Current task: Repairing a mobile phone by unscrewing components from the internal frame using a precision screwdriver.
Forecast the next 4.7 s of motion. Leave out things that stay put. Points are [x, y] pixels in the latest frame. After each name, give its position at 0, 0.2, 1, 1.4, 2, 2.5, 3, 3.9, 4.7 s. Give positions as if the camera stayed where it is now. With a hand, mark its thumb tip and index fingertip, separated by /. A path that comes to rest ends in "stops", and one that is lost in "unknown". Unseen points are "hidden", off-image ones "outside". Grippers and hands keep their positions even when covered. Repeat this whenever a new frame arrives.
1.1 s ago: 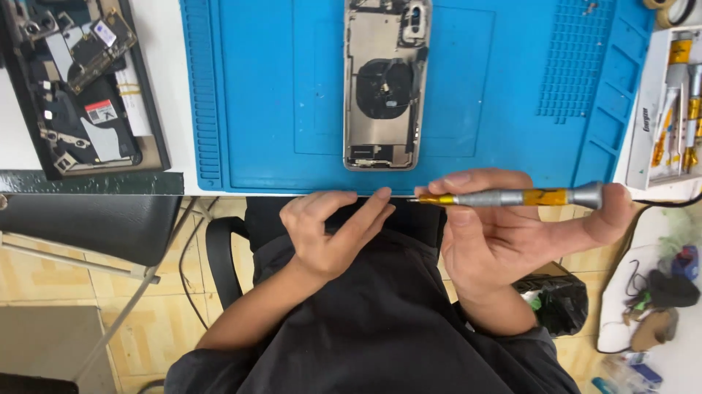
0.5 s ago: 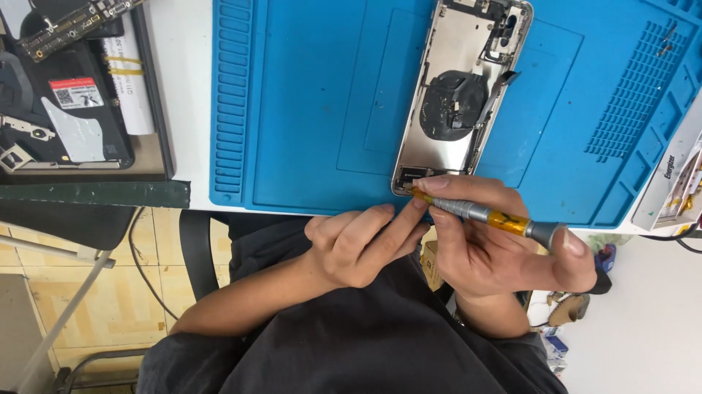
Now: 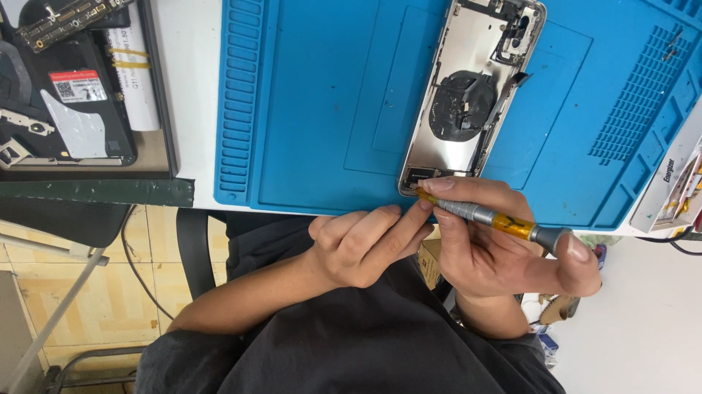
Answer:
silver and yellow precision screwdriver: [488, 218] [485, 219] [442, 222] [445, 228] [618, 284] [576, 277] [560, 285] [534, 234] [532, 231]
open phone housing: [469, 98] [469, 98] [469, 98] [469, 98] [469, 98] [483, 104] [486, 106] [458, 113] [456, 115]
left hand: [431, 228]/[427, 206] [431, 227]/[426, 206] [428, 209]/[422, 201] [406, 211]/[419, 200] [458, 226]/[463, 215] [524, 196]/[548, 212] [543, 201]/[550, 203] [504, 188]/[497, 189] [496, 184]/[489, 187]
right hand: [443, 210]/[555, 249] [440, 205]/[514, 223] [428, 237]/[475, 268] [418, 216]/[444, 221] [577, 287]/outside [547, 280]/[629, 277] [538, 273]/[573, 267] [530, 219]/[493, 208] [532, 213]/[484, 204]

